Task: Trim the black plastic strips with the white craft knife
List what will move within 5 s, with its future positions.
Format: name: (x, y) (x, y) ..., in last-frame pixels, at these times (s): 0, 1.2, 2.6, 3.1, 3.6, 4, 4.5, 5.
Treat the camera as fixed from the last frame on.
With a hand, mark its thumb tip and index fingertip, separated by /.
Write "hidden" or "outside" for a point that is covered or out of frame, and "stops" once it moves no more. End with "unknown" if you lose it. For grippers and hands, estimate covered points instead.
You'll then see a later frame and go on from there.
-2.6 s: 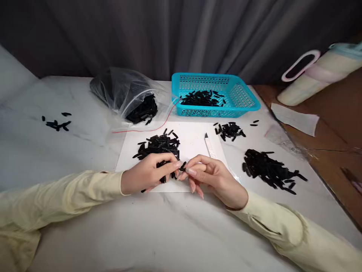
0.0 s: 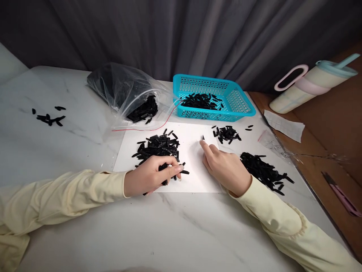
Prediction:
white craft knife: (204, 141) (249, 160) (259, 179) (261, 186) (231, 220) (211, 219) (224, 220) (258, 214)
right hand: (207, 155)/(201, 144) (208, 171)/(209, 173) (196, 178)/(208, 190) (194, 176)/(202, 189) (195, 186)/(185, 183) (196, 186)/(178, 184) (193, 181)/(182, 171) (196, 173)/(200, 183)

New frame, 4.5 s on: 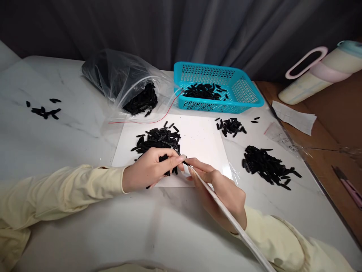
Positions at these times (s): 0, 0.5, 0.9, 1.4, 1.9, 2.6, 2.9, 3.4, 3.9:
white craft knife: (229, 217) (268, 212) (277, 172) (274, 172) (234, 155) (226, 155) (222, 157) (233, 154) (244, 155)
black plastic strip: (186, 163) (188, 162) (188, 164) (188, 167) (189, 181) (188, 185) (187, 186) (188, 181) (187, 177)
handful of black plastic strips: (163, 159) (163, 159) (163, 161) (163, 162) (166, 170) (167, 172) (167, 172) (166, 170) (165, 169)
left hand: (185, 157)/(181, 172) (185, 158)/(181, 173) (185, 159)/(181, 173) (185, 160)/(181, 173) (188, 173)/(185, 184) (188, 177)/(182, 188) (188, 177)/(182, 189) (187, 174)/(181, 187) (187, 170)/(181, 184)
right hand: (195, 175)/(184, 165) (199, 168)/(203, 177) (201, 161)/(219, 178) (196, 167)/(211, 181) (197, 175)/(204, 177) (197, 178)/(203, 180) (195, 177)/(201, 181) (199, 175)/(207, 177) (198, 171)/(210, 180)

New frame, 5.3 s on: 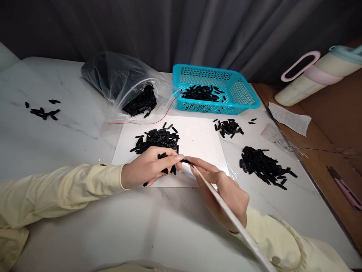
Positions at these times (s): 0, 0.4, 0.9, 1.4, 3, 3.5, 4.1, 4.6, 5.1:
white craft knife: (231, 215) (271, 184) (270, 191) (265, 204) (235, 167) (208, 167) (209, 156) stops
black plastic strip: hidden hidden hidden hidden hidden hidden (192, 161) (198, 172) (197, 171)
handful of black plastic strips: (162, 157) (162, 158) (162, 159) (162, 160) hidden (189, 130) (181, 149) (176, 158) (175, 154)
left hand: (182, 155)/(179, 171) (183, 157)/(180, 170) (183, 158)/(179, 171) (183, 158)/(179, 172) (215, 76)/(211, 91) (216, 115)/(212, 129) (204, 149)/(204, 155) (202, 165)/(190, 174) (199, 161)/(190, 164)
right hand: (197, 172)/(194, 180) (202, 167)/(214, 177) (198, 171)/(210, 185) (197, 172)/(202, 182) (215, 145)/(206, 136) (211, 144)/(203, 142) (200, 165)/(198, 174) (206, 178)/(204, 185) (201, 177)/(202, 183)

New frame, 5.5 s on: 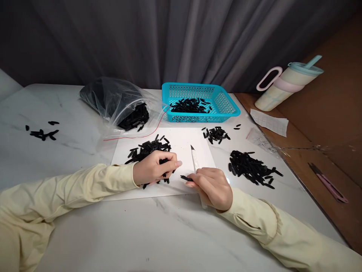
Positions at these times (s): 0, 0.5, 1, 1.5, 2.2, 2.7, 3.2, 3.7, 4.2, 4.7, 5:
handful of black plastic strips: (163, 162) (164, 164) (164, 169) (164, 169) (167, 170) (169, 172) (167, 163) stops
left hand: (185, 163)/(169, 171) (185, 166)/(171, 175) (185, 172)/(172, 184) (185, 172)/(172, 185) (184, 154)/(178, 172) (184, 158)/(185, 168) (185, 162)/(182, 170) (186, 167)/(179, 177) (186, 168)/(181, 173) stops
right hand: (190, 182)/(189, 185) (188, 180)/(186, 180) (187, 180)/(187, 181) (185, 182)/(186, 180) (244, 170)/(262, 180) (165, 181)/(171, 182) (188, 166)/(194, 183) (184, 174)/(188, 183) (185, 174)/(185, 180) (191, 166)/(186, 180) (190, 166)/(189, 183)

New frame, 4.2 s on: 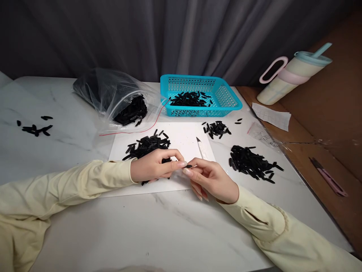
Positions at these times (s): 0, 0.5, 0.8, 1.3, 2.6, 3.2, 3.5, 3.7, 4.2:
right hand: (184, 170)/(185, 176) (191, 162)/(186, 176) stops

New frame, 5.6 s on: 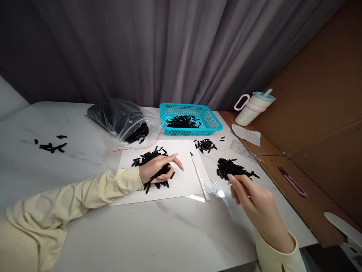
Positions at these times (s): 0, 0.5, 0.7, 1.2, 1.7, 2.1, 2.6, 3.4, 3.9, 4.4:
handful of black plastic strips: (163, 170) (159, 156) (158, 155) hidden hidden hidden hidden (151, 152) (152, 157) (155, 171)
left hand: (178, 155)/(182, 170) (171, 144)/(171, 155) (170, 148)/(166, 152) (169, 153)/(175, 154) (173, 180)/(178, 168) (176, 181)/(181, 168) (178, 172)/(171, 175) (165, 137)/(156, 143) (167, 145)/(158, 153) (166, 156)/(157, 157)
right hand: (232, 181)/(234, 192) (167, 172)/(166, 169) (176, 162)/(174, 162) (178, 166)/(172, 166) (194, 162)/(188, 161) (191, 163)/(186, 162) (191, 164)/(186, 163) (156, 162)/(166, 156) (148, 169)/(147, 168) (159, 163)/(159, 164)

